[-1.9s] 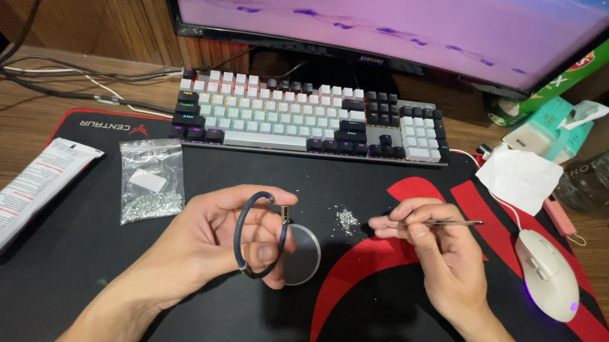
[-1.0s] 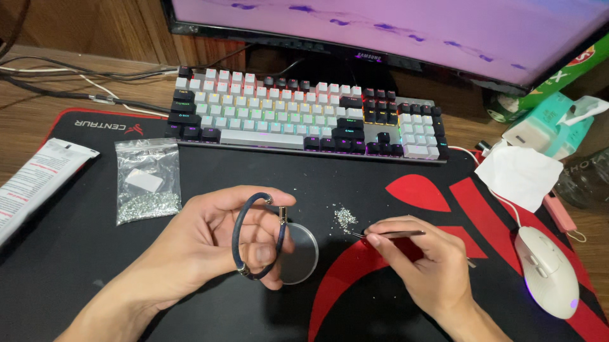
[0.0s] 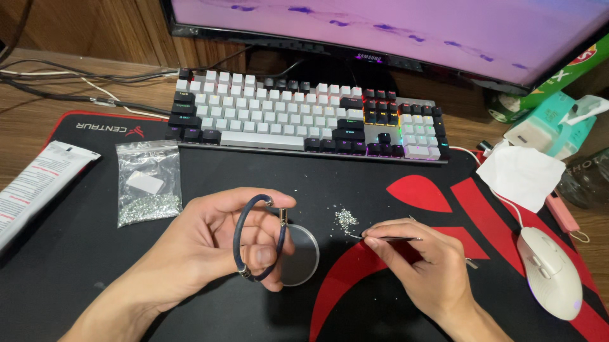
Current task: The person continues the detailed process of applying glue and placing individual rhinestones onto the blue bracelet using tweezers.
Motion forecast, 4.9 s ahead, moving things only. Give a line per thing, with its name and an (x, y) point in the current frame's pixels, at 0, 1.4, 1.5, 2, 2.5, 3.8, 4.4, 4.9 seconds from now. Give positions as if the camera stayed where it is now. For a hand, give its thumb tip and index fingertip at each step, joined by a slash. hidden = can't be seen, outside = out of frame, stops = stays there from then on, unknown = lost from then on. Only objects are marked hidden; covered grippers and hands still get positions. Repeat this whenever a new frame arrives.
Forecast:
blue cord bracelet with metal clasp: (259, 237) (260, 238) (260, 238) (260, 239) (260, 240) (249, 218) (236, 198) (240, 201)
metal tweezers: (384, 238) (383, 237) (383, 236) (384, 236) (383, 237) (326, 251) (310, 232) (310, 227)
left hand: (273, 253)/(295, 205) (277, 257)/(296, 209) (277, 254)/(296, 208) (276, 254)/(295, 208) (277, 255)/(296, 209) (264, 241)/(283, 189) (252, 225)/(268, 167) (252, 228)/(274, 168)
right hand: (369, 241)/(368, 239) (370, 240)/(365, 238) (369, 239)/(365, 237) (371, 238)/(368, 237) (370, 238)/(366, 238) (312, 257)/(310, 250) (295, 237)/(297, 236) (290, 234)/(292, 233)

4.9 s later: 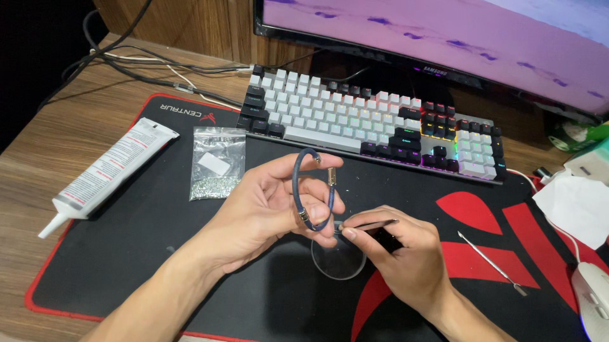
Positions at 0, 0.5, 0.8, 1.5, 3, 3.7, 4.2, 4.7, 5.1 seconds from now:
blue cord bracelet with metal clasp: (313, 190) (314, 190) (315, 192) (315, 192) (321, 220) stops
metal tweezers: (366, 226) (366, 226) (366, 228) (369, 225) (410, 256) (412, 263) (413, 264) (414, 260) (415, 258)
left hand: (327, 215)/(343, 164) (328, 216)/(344, 165) (329, 217)/(344, 167) (329, 216)/(344, 167) (343, 244)/(358, 198) stops
right hand: (346, 230)/(348, 229) (346, 230)/(347, 230) (345, 230)/(346, 230) (348, 230)/(350, 229) (379, 235)/(384, 229) (383, 240)/(385, 239) (381, 241)/(387, 241) (384, 236)/(394, 237) (384, 233)/(393, 235)

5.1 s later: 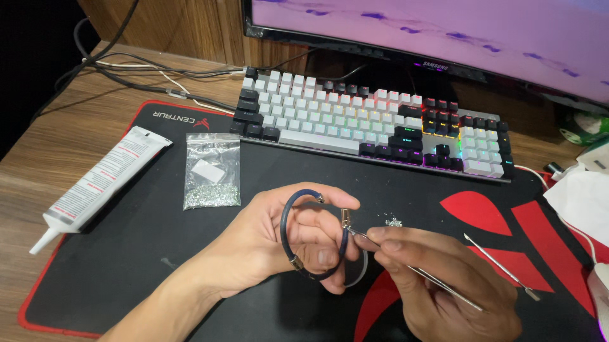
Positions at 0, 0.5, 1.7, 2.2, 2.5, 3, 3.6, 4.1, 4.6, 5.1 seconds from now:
right hand: (381, 242)/(391, 245) (381, 242)/(391, 247) (385, 246)/(395, 247) (382, 248)/(391, 245) (382, 252)/(389, 246) stops

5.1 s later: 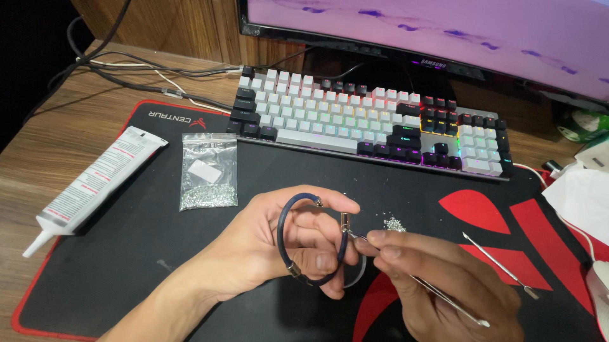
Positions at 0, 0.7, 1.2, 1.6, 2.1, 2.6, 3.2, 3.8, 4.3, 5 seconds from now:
blue cord bracelet with metal clasp: (311, 239) (311, 240) (310, 240) (310, 240) (310, 239) (303, 247) stops
metal tweezers: (418, 279) (419, 281) (421, 280) (418, 278) (423, 279) (430, 294) (420, 301) stops
left hand: (337, 266)/(357, 212) (336, 266)/(356, 214) (336, 269)/(358, 215) (336, 269)/(357, 213) (336, 270)/(357, 213) (328, 278)/(354, 220) (331, 284)/(356, 228) stops
right hand: (383, 254)/(384, 253) (380, 255)/(385, 254) (387, 257)/(388, 256) (385, 252)/(385, 252) (389, 251)/(390, 255) (394, 267)/(397, 268) (387, 264)/(393, 276) (384, 264)/(393, 270) (388, 270)/(398, 272) (385, 262)/(392, 273)

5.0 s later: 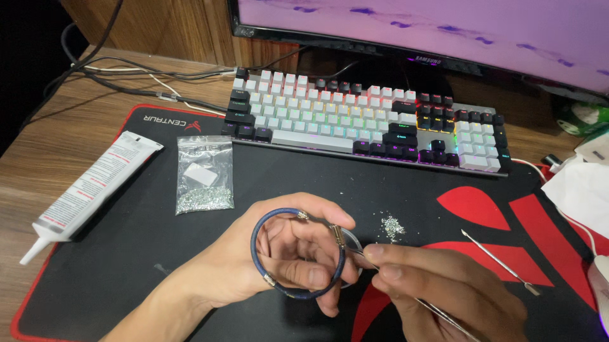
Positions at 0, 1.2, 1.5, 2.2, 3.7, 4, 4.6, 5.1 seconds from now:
blue cord bracelet with metal clasp: (297, 253) (296, 253) (296, 252) (297, 252) (272, 200) (266, 191) stops
metal tweezers: (416, 298) (419, 293) (420, 293) (423, 291) (374, 251) (356, 246) stops
left hand: (325, 285)/(351, 225) (325, 282)/(352, 224) (325, 280)/(352, 225) (323, 281)/(353, 222) (303, 217)/(313, 159) (298, 207)/(305, 150) stops
right hand: (379, 262)/(386, 273) (377, 264)/(384, 268) (378, 266)/(386, 265) (384, 263)/(390, 265) (354, 253)/(352, 251) (340, 245)/(338, 247) stops

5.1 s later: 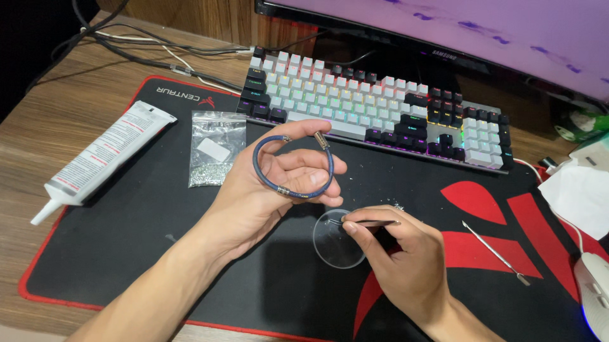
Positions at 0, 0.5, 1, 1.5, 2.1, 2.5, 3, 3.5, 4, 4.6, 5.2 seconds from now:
blue cord bracelet with metal clasp: (293, 165) (294, 166) (295, 167) (296, 168) (297, 169) (327, 209) (332, 214) (325, 212) stops
metal tweezers: (364, 223) (366, 223) (365, 223) (366, 222) (413, 202) (438, 203) (434, 239) (427, 239) stops
left hand: (325, 181)/(331, 128) (326, 182)/(332, 130) (327, 183)/(334, 132) (328, 184)/(335, 132) (330, 183)/(335, 135) (355, 219)/(361, 173) (361, 223)/(368, 176) (358, 226)/(368, 178) stops
right hand: (350, 223)/(347, 227) (351, 222)/(349, 226) (349, 223)/(348, 227) (351, 223)/(349, 226) (404, 204)/(395, 197) (423, 202)/(411, 195) (396, 212)/(405, 209) (392, 212)/(402, 210) (391, 215)/(403, 210) (390, 217)/(399, 213) (390, 216)/(398, 213)

